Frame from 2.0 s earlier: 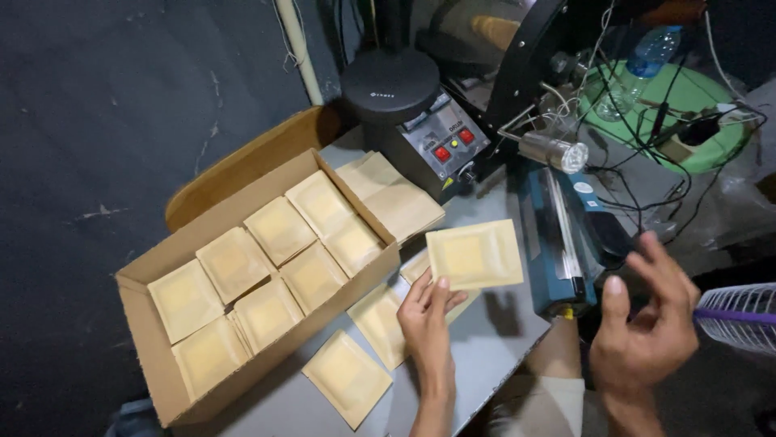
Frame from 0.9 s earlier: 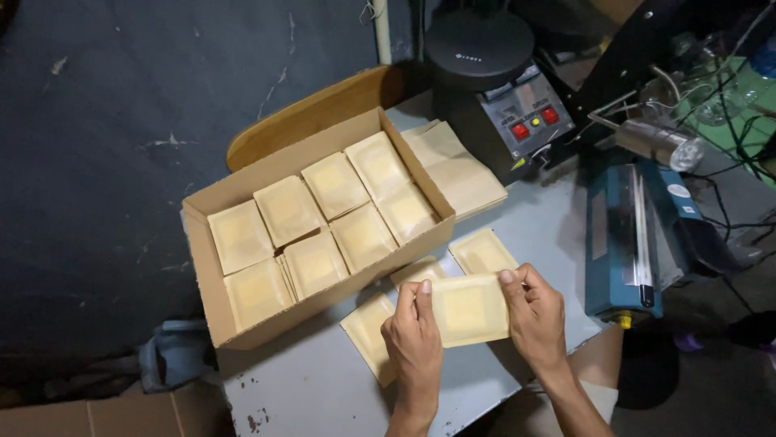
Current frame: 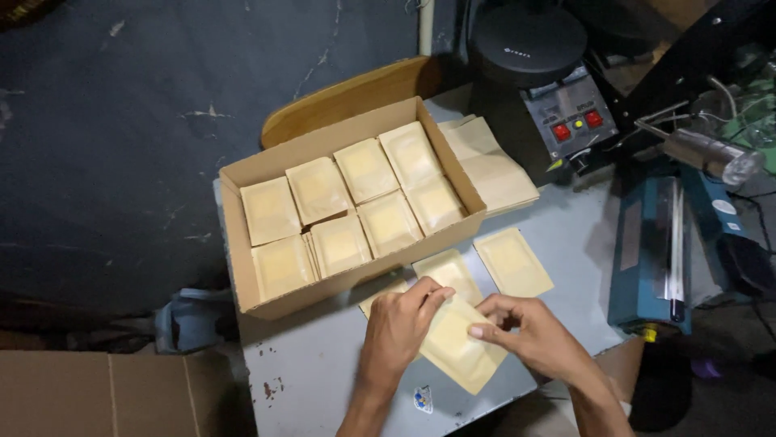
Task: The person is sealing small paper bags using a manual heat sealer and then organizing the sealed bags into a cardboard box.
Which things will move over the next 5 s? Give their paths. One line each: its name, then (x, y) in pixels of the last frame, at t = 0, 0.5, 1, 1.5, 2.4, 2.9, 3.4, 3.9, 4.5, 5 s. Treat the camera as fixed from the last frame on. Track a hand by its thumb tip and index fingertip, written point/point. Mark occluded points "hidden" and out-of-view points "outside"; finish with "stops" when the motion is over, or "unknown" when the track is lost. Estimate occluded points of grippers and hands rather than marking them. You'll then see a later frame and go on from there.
small kraft paper bag: (462, 344) (365, 346) (336, 343) (339, 335) (334, 342) (334, 342) (337, 331) (343, 324) (350, 325) (347, 329)
left hand: (448, 294)/(436, 300) (344, 347)/(327, 329) (343, 341)/(311, 311) (380, 356)/(343, 315) (433, 339)/(414, 296) (437, 344)/(401, 292) (379, 348)/(348, 311) (385, 340)/(355, 304) (373, 337)/(338, 304) (363, 340)/(330, 308)
right hand: (469, 329)/(475, 333) (413, 332)/(407, 327) (378, 357)/(371, 316) (434, 318)/(426, 289) (459, 312)/(447, 276) (474, 306)/(458, 269) (466, 309)/(453, 270) (416, 347)/(401, 307) (415, 291)/(403, 266) (380, 172)/(394, 170)

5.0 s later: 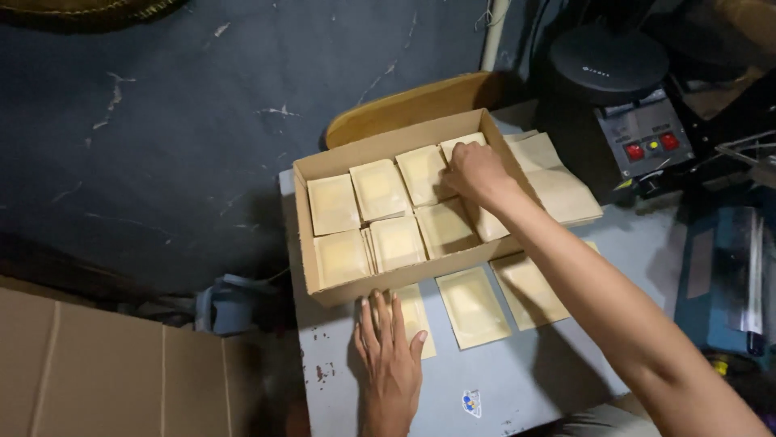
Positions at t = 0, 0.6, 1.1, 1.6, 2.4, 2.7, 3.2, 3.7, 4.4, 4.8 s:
small kraft paper bag: (463, 151) (461, 152) (482, 146) (493, 281) (529, 282) (543, 282) (550, 281) (585, 290) (679, 268) (725, 280)
left hand: (422, 332)/(394, 296) (423, 334)/(392, 297) (422, 326)/(418, 304) (478, 291)/(476, 296) (504, 302)/(475, 282) (501, 293)/(493, 300) (513, 283)/(503, 281) (560, 292)/(546, 284) (650, 260)/(640, 260) (701, 268)/(679, 264)
right hand: (445, 174)/(459, 173) (445, 160)/(459, 165) (488, 141)/(485, 138) (489, 268)/(495, 259) (564, 264)/(565, 277) (573, 267)/(570, 264) (573, 289)/(573, 259) (630, 274)/(631, 307) outside outside

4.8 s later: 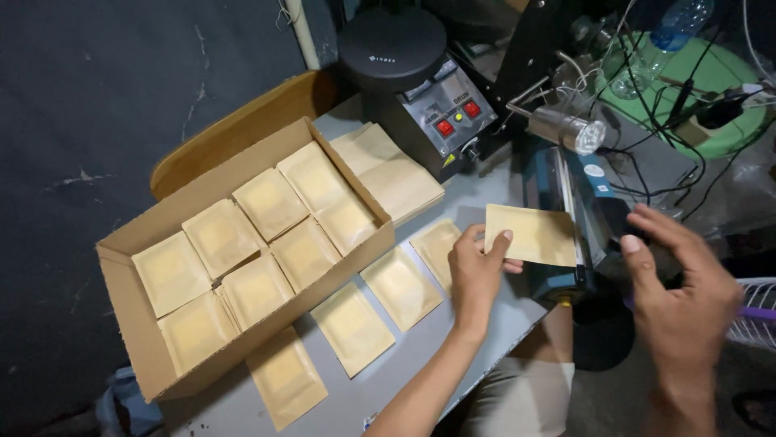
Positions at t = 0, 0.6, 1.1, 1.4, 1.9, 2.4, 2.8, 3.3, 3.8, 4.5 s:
small kraft paper bag: (530, 234) (529, 212) (530, 212) (529, 212) (530, 211) (529, 212) (530, 213) (530, 214) (534, 214) (510, 214)
left hand: (508, 230)/(498, 228) (509, 210)/(505, 212) (505, 208)/(498, 205) (487, 209)/(488, 198) (484, 226)/(491, 203) (483, 234)/(490, 206) (480, 242)/(491, 209) (484, 240)/(491, 210) (499, 237)/(502, 214) (485, 219)/(478, 223)
right hand: (631, 240)/(635, 215) (595, 266)/(598, 248) (592, 270)/(600, 253) (589, 273)/(596, 255) (590, 273)/(599, 258) (591, 274)/(599, 256) (593, 274)/(599, 258) (591, 276)/(599, 261) (595, 277)/(602, 261) (621, 255)/(622, 240)

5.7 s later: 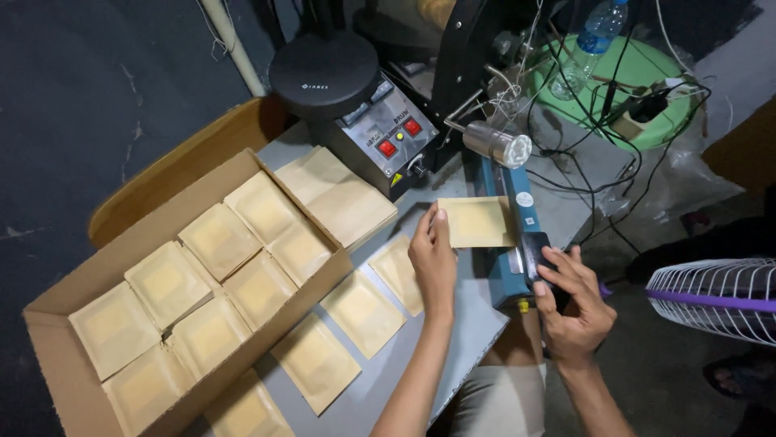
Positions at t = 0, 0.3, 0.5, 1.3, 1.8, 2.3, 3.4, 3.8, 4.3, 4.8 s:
small kraft paper bag: (477, 222) (477, 222) (476, 222) (473, 219) (472, 219) (471, 219) (447, 242) (396, 280) (363, 359) (338, 394)
left hand: (439, 214)/(440, 204) (447, 230)/(438, 209) (456, 237)/(436, 212) (457, 238)/(437, 210) (456, 240)/(436, 212) (456, 238)/(439, 210) (424, 267)/(418, 246) (381, 317)/(336, 286) (335, 349)/(327, 317) (331, 369)/(318, 394)
right hand: (538, 280)/(543, 266) (538, 283)/(544, 269) (540, 280)/(543, 268) (539, 279)/(541, 267) (538, 280)/(542, 267) (549, 280)/(543, 269) (559, 274)/(558, 252) (510, 294)/(525, 272) (390, 331)/(391, 336) (371, 366)/(361, 377)

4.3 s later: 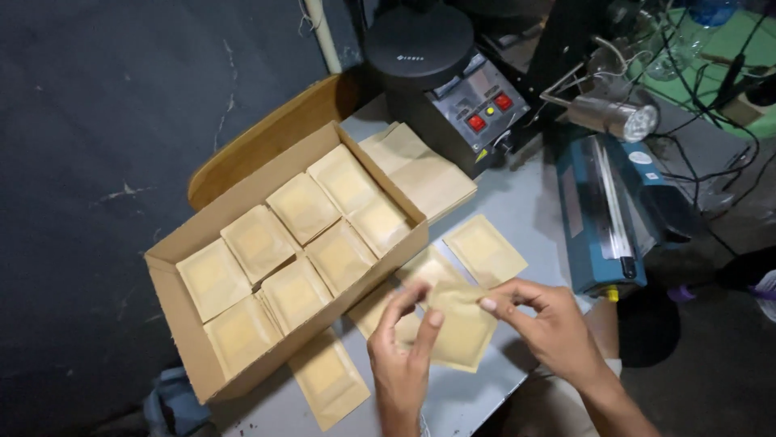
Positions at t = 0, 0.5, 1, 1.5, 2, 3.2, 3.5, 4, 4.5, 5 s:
small kraft paper bag: (458, 327) (426, 359) (445, 388) (420, 368) (399, 389) (411, 395) (396, 382) (384, 378) (370, 357) (353, 355)
left hand: (438, 312)/(424, 284) (423, 333)/(409, 355) (446, 356)/(406, 375) (397, 327)/(386, 367) (398, 336)/(413, 325) (403, 364)/(402, 367) (375, 348)/(380, 360) (353, 350)/(364, 361) (339, 347)/(346, 355) (327, 360)/(319, 359)
right hand: (485, 303)/(483, 309) (460, 336)/(448, 346) (440, 335)/(453, 355) (439, 336)/(431, 337) (409, 355)/(406, 349) (409, 344)/(419, 356) (411, 348)/(403, 345) (401, 333)/(414, 346) (382, 364)/(380, 366) (370, 383)/(381, 371)

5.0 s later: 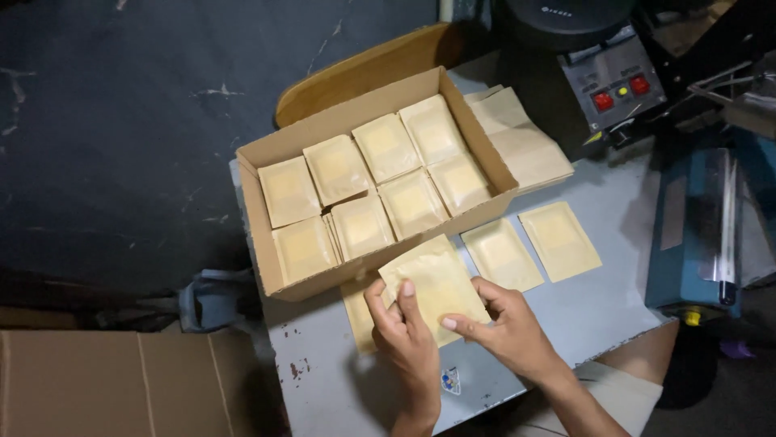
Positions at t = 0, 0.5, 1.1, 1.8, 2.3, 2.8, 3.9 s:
small kraft paper bag: (434, 290) (429, 316) (325, 359) (309, 343) (324, 341) stops
small kraft paper bag: (337, 169) (337, 169) (337, 169) (337, 169) (337, 169) (337, 169) (327, 139)
left hand: (406, 288)/(393, 286) (414, 333)/(412, 317) (308, 375)/(294, 362) (337, 371)/(309, 330) (328, 366)/(298, 324) (320, 326)/(282, 284) (320, 325)/(284, 289)
right hand: (443, 320)/(454, 313) (435, 296)/(447, 301) (320, 350)/(323, 309) (352, 365)/(340, 320) (351, 357)/(343, 327) (336, 212)/(321, 194) (367, 157)/(332, 137)

